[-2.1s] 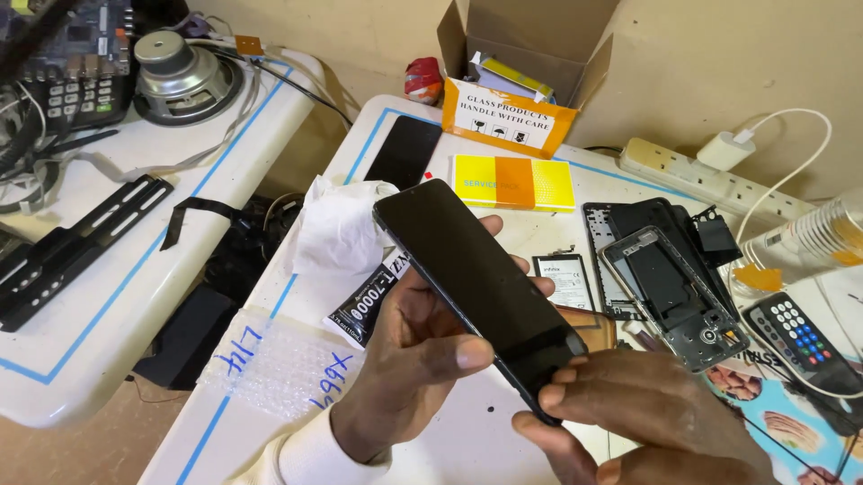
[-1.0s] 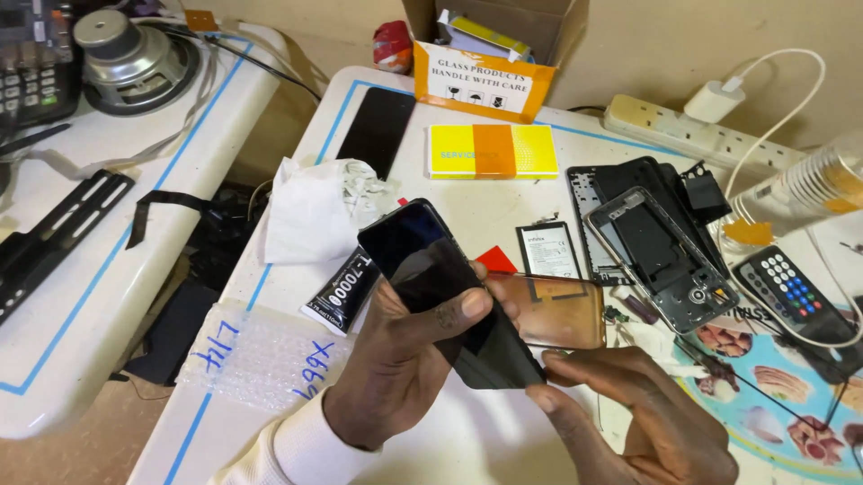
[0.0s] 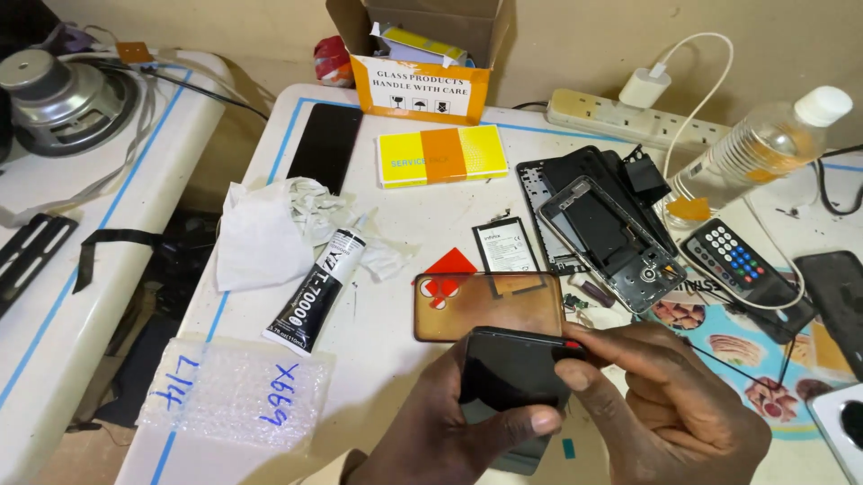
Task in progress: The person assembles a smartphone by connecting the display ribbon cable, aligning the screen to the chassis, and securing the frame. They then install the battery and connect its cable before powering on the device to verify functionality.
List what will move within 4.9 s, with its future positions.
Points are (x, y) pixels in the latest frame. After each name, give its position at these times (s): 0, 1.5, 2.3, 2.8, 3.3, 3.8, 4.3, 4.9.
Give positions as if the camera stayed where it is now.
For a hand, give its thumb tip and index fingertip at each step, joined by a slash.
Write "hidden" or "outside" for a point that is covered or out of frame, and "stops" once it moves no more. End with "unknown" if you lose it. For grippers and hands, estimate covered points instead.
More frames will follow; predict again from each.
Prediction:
black smartphone screen and chassis assembly: (515, 391) (552, 424) (544, 434) (534, 434) (560, 413) (562, 407) (525, 409) (491, 342)
left hand: (551, 414)/(550, 352) (512, 394)/(507, 367) (506, 387)/(508, 372) (498, 381)/(506, 379) (483, 351)/(514, 344) (514, 396)/(511, 414) (499, 362)/(507, 354) (446, 308)/(453, 305)
right hand: (564, 359)/(589, 320) (627, 432)/(599, 377) (620, 427)/(604, 388) (594, 399)/(600, 374) (658, 330)/(652, 334) (661, 330)/(663, 319) (638, 321)/(604, 326) (531, 372)/(551, 365)

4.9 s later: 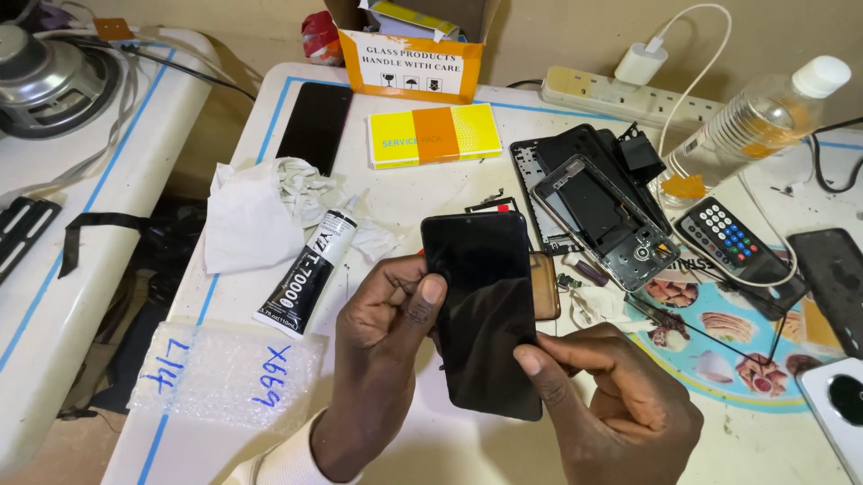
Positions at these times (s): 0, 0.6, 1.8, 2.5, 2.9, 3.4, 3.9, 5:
black smartphone screen and chassis assembly: (483, 317) (477, 325) (489, 331) (502, 322) (542, 388) (541, 361) (548, 362) (542, 374)
left hand: (437, 283)/(445, 281) (450, 300)/(446, 263) (462, 331)/(456, 319) (446, 306)/(440, 296) (531, 407)/(551, 358) (496, 367)/(521, 342) (507, 376)/(521, 340) (516, 384)/(523, 368)
right hand: (524, 346)/(543, 339) (521, 346)/(539, 340) (569, 343)/(585, 330) (586, 340)/(609, 319) (573, 366)/(568, 344) (580, 380)/(611, 332) (571, 373)/(588, 332) (567, 379)/(581, 356)

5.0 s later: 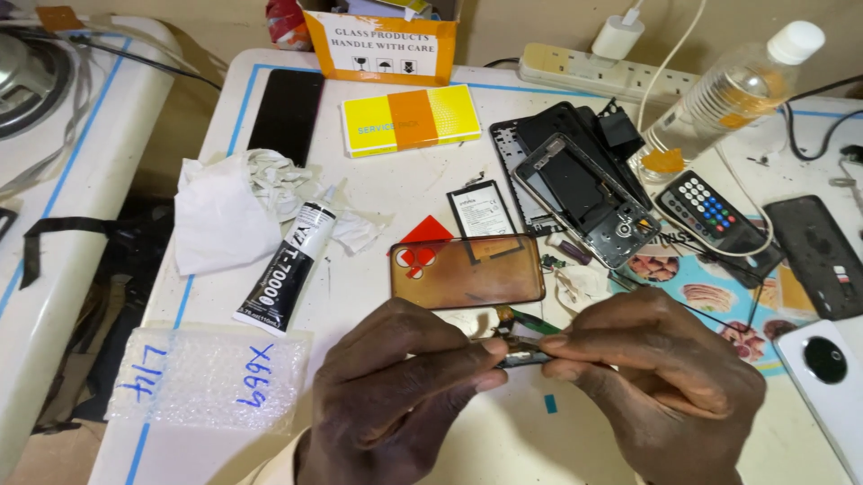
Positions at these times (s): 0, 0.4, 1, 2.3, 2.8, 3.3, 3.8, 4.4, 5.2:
black smartphone screen and chassis assembly: (523, 357) (483, 317) (501, 331) (530, 338) (534, 338) (520, 322) (425, 289) (420, 304) (424, 314)
left hand: (496, 369)/(502, 352) (406, 295)/(404, 266) (468, 334)/(480, 326) (502, 341)/(507, 330) (496, 343)/(505, 335) (512, 357)/(498, 290) (369, 274)/(448, 253) (438, 293)/(455, 279) (482, 344)/(481, 299)
right hand: (549, 360)/(562, 336) (533, 340)/(548, 309) (526, 339)/(530, 314) (530, 353)/(538, 330) (550, 352)/(552, 327) (568, 341)/(577, 317) (452, 368)/(470, 356) (524, 339)/(501, 322) (524, 344)/(508, 353)

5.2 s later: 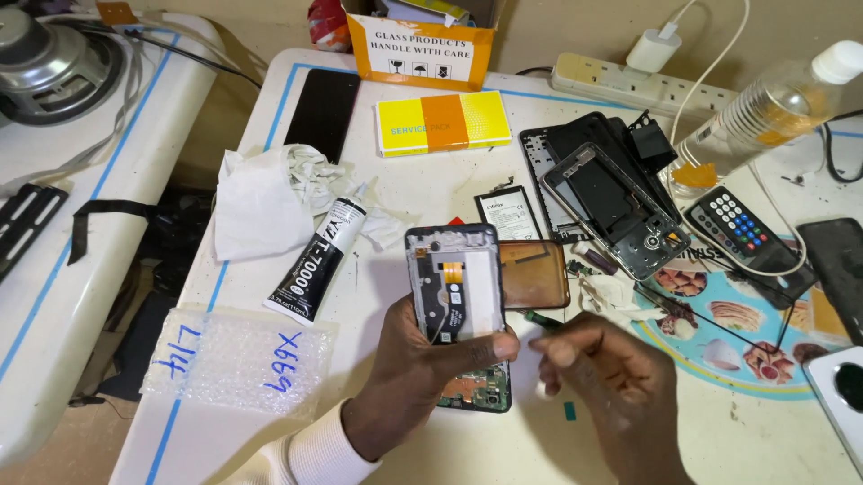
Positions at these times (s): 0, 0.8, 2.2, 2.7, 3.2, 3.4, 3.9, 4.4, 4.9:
black smartphone screen and chassis assembly: (458, 313) (542, 345) (452, 304) (470, 310) (465, 316) (462, 317) (473, 350) (516, 388) (510, 388)
left hand: (516, 345)/(514, 302) (541, 370)/(552, 332) (486, 324)/(486, 287) (491, 321)/(493, 251) (498, 326)/(497, 258) (502, 328)/(485, 265) (497, 341)/(512, 263) (527, 410)/(558, 316) (528, 383)/(568, 317)
right hand: (554, 348)/(537, 357) (643, 287)/(592, 267) (492, 351)/(503, 349) (507, 347)/(512, 322) (524, 341)/(512, 326) (502, 347)/(504, 337) (553, 338)/(550, 318) (538, 388)/(550, 298) (578, 326)/(572, 295)

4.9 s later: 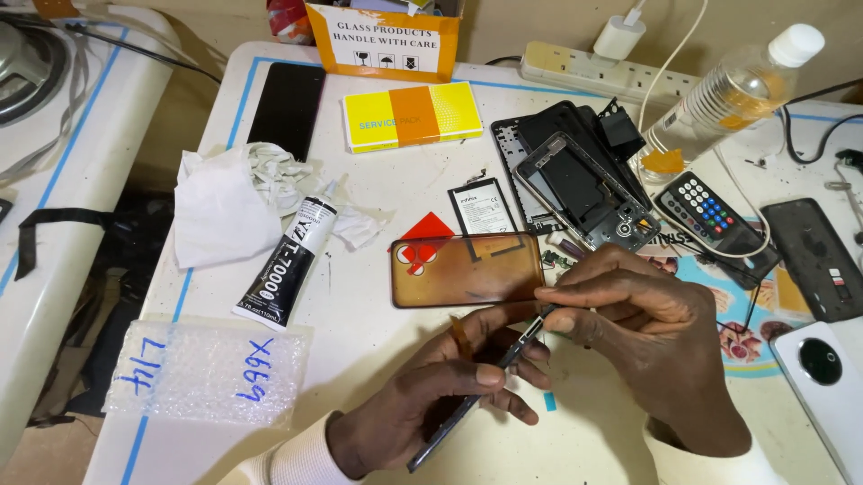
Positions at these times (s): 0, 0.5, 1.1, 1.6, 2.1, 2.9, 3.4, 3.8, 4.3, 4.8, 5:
black smartphone screen and chassis assembly: (485, 384) (522, 333) (494, 374) (492, 350) (490, 362) (489, 362) (499, 324) (464, 329) (462, 330) (477, 349) (479, 349)
left hand: (503, 379)/(543, 308) (511, 367)/(531, 313) (488, 335)/(525, 308) (457, 308)/(485, 301) (456, 310)/(477, 294) (433, 283)/(439, 308) (389, 268)/(451, 278) (411, 288)/(494, 272) (492, 370)/(512, 293) (509, 387)/(523, 332) (509, 378)/(523, 352)
right hand: (551, 318)/(544, 287) (530, 332)/(542, 293) (610, 277)/(595, 238) (556, 309)/(553, 293) (552, 305)/(537, 289) (548, 302)/(527, 302) (534, 311)/(538, 310) (491, 337)/(501, 293) (522, 314)/(526, 275) (523, 317)/(524, 305) (522, 316)/(527, 306)

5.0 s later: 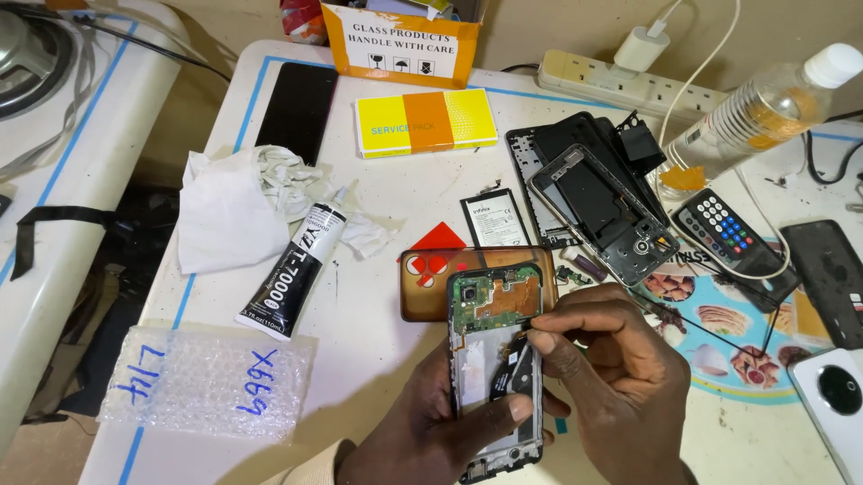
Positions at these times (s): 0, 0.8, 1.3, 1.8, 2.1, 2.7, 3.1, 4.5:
black smartphone screen and chassis assembly: (495, 370) (500, 358) (521, 383) (530, 393) (530, 393) (530, 387) (524, 385) (482, 350)
left hand: (529, 405)/(541, 374) (527, 385)/(524, 307) (522, 430)/(541, 327) (547, 460)/(531, 308) (553, 468)/(528, 305) (554, 463)/(538, 312) (545, 453)/(538, 332) (453, 345)/(500, 296)
right hand: (541, 336)/(546, 326) (536, 342)/(556, 336) (546, 343)/(557, 335) (551, 348)/(558, 338) (551, 349)/(559, 339) (547, 344)/(558, 337) (541, 347)/(548, 336) (525, 417)/(529, 367)

